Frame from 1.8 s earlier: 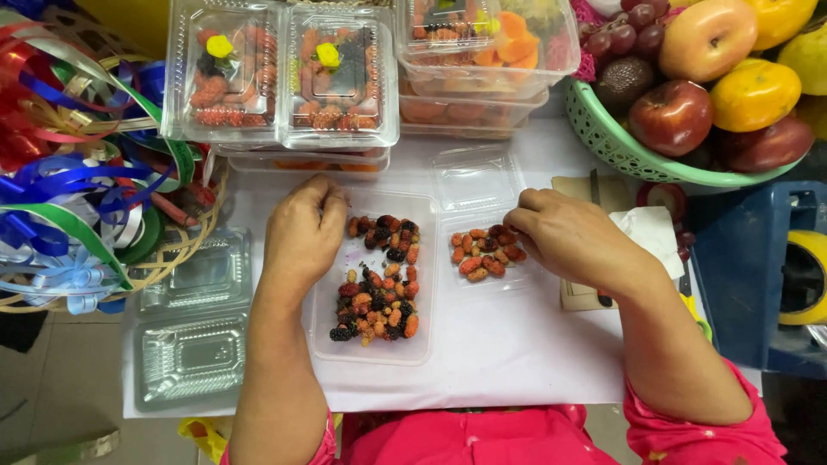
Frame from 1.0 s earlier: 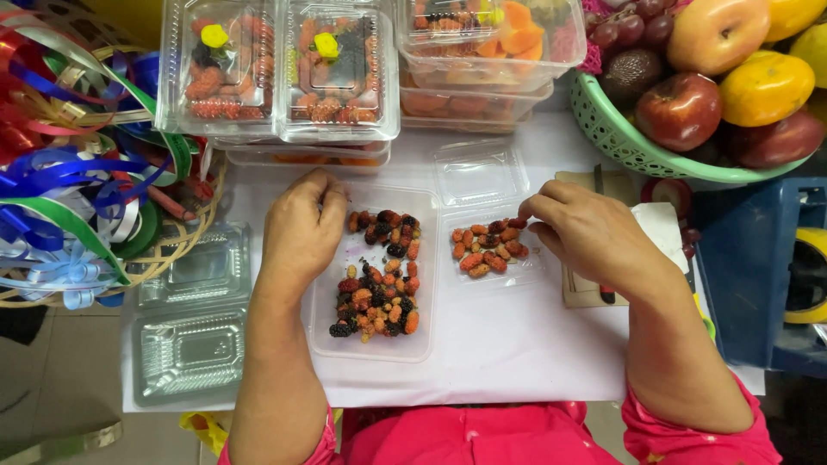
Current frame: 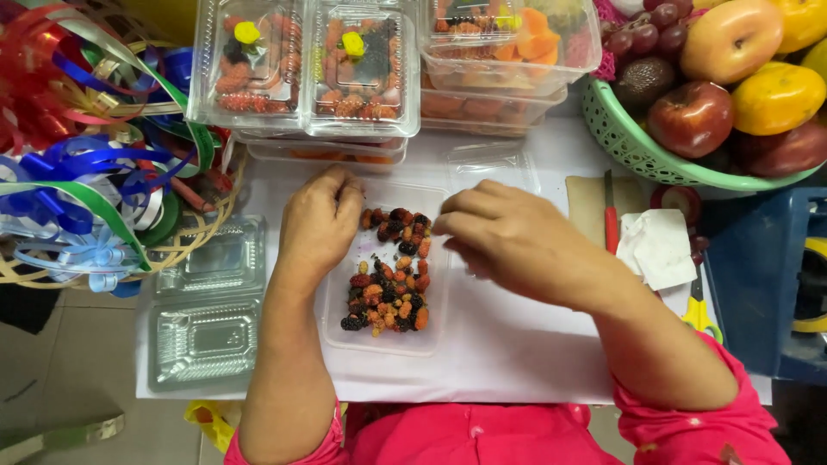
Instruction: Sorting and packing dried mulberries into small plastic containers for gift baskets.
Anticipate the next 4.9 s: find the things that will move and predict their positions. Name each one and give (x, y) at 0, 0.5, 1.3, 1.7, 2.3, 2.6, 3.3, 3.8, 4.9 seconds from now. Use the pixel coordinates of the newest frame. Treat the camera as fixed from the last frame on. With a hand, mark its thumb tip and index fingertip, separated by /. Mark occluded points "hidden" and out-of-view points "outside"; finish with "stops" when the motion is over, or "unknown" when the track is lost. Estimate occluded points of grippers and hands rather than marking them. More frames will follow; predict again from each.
right hand: (449, 239)/(453, 238) (377, 227)/(373, 236) (379, 222)/(376, 234) (378, 243)/(375, 254) (516, 228)/(513, 219) (538, 263)/(529, 254) (548, 261)/(540, 261) (539, 247)/(535, 242) (419, 229)/(417, 230)

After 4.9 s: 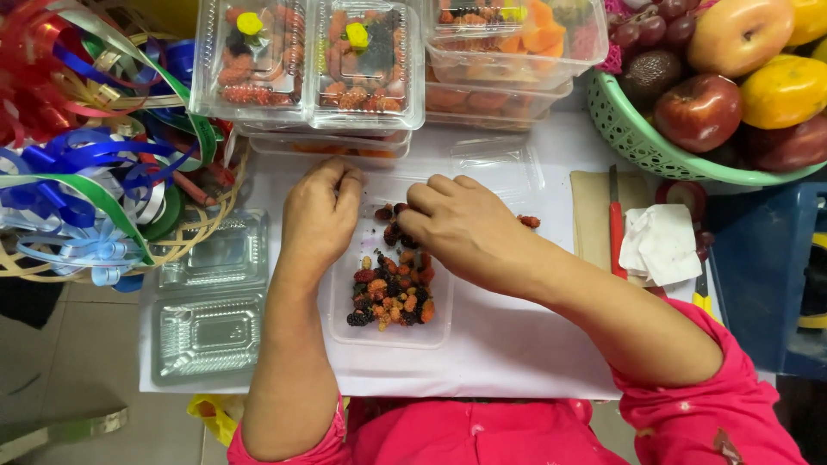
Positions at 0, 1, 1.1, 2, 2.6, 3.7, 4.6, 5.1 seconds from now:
pinch of dark red and black mulberries: hidden (433, 217) (455, 215) (504, 240) (509, 236) (510, 238) (511, 227) hidden
right hand: (422, 223)/(420, 224) (440, 221)/(441, 208) (471, 219)/(472, 208) (517, 249)/(519, 236) (522, 242)/(527, 231) (510, 236)/(509, 226) (403, 242)/(397, 244) (409, 240)/(391, 238)

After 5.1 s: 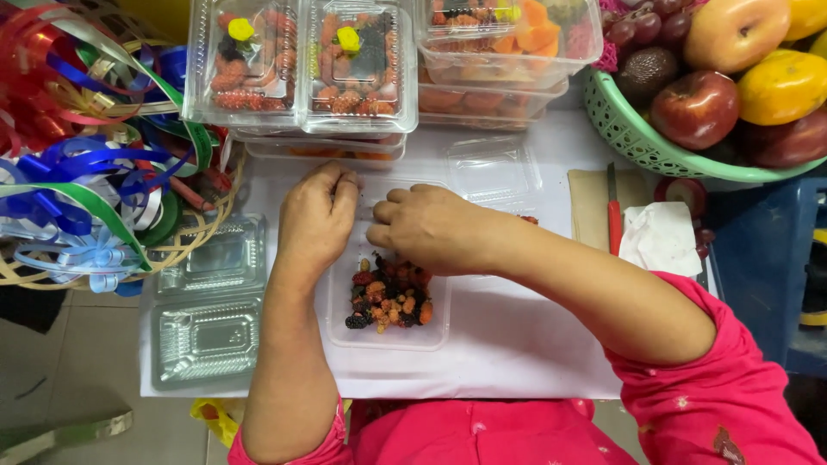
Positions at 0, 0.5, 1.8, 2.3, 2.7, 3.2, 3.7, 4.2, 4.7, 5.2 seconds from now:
clear plastic tub of mulberries: (389, 266) (389, 266) (389, 266) (389, 266) (389, 266) (382, 269) (314, 268) (296, 258) stops
left hand: (348, 178)/(358, 186) (349, 179)/(359, 186) (350, 178)/(361, 189) (351, 179)/(361, 188) (351, 182)/(357, 182) (332, 243)/(322, 190) (263, 238)/(249, 188) (247, 223)/(206, 190) (509, 240)/(485, 181) (465, 199)/(434, 156)
right hand: (406, 240)/(387, 239) (499, 245)/(488, 222) (523, 238)/(514, 225) (520, 234)/(513, 224) (539, 213)/(532, 210) (564, 198)/(560, 195) (556, 209)/(555, 204) (568, 212)/(561, 206) (557, 209)/(551, 195) (547, 211)/(539, 187)

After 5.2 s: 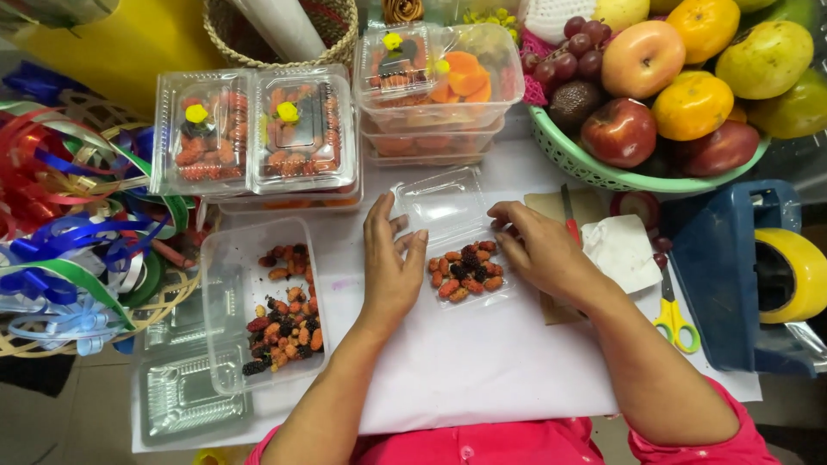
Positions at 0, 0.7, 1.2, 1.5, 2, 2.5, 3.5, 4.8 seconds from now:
small clear clamshell container: (454, 239) (460, 251) (460, 251) (460, 251) (450, 240) (467, 249) (470, 251) (463, 249)
left hand: (421, 233)/(388, 196) (407, 242)/(378, 191) (410, 240)/(378, 191) (412, 238)/(376, 189) (420, 239)/(405, 200) (421, 265)/(448, 256) (477, 280)/(475, 256) (458, 286)/(444, 220)
right hand: (501, 236)/(492, 215) (507, 229)/(509, 185) (508, 335)/(487, 221) (506, 322)/(477, 221) (493, 291)/(486, 194) (514, 266)/(496, 200) (509, 239)/(497, 217) (501, 260)/(493, 209)

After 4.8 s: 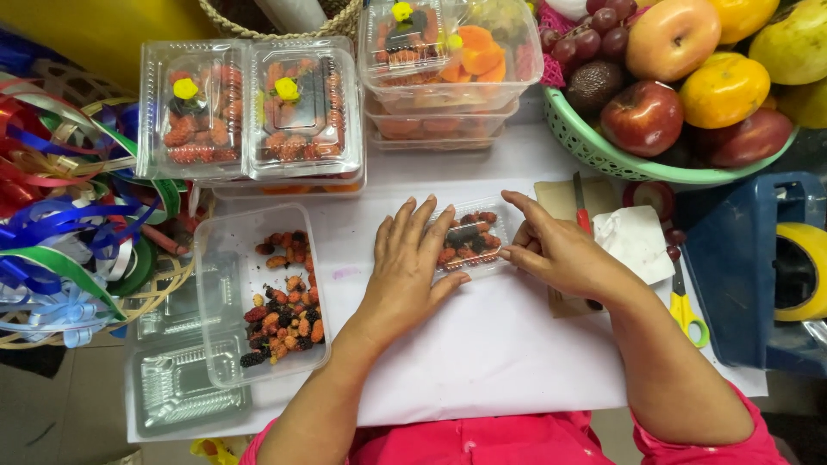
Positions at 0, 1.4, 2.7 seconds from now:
left hand: (465, 278)/(451, 209) (466, 283)/(473, 229) (468, 285)/(472, 230)
right hand: (510, 252)/(503, 198) (514, 236)/(501, 195) outside

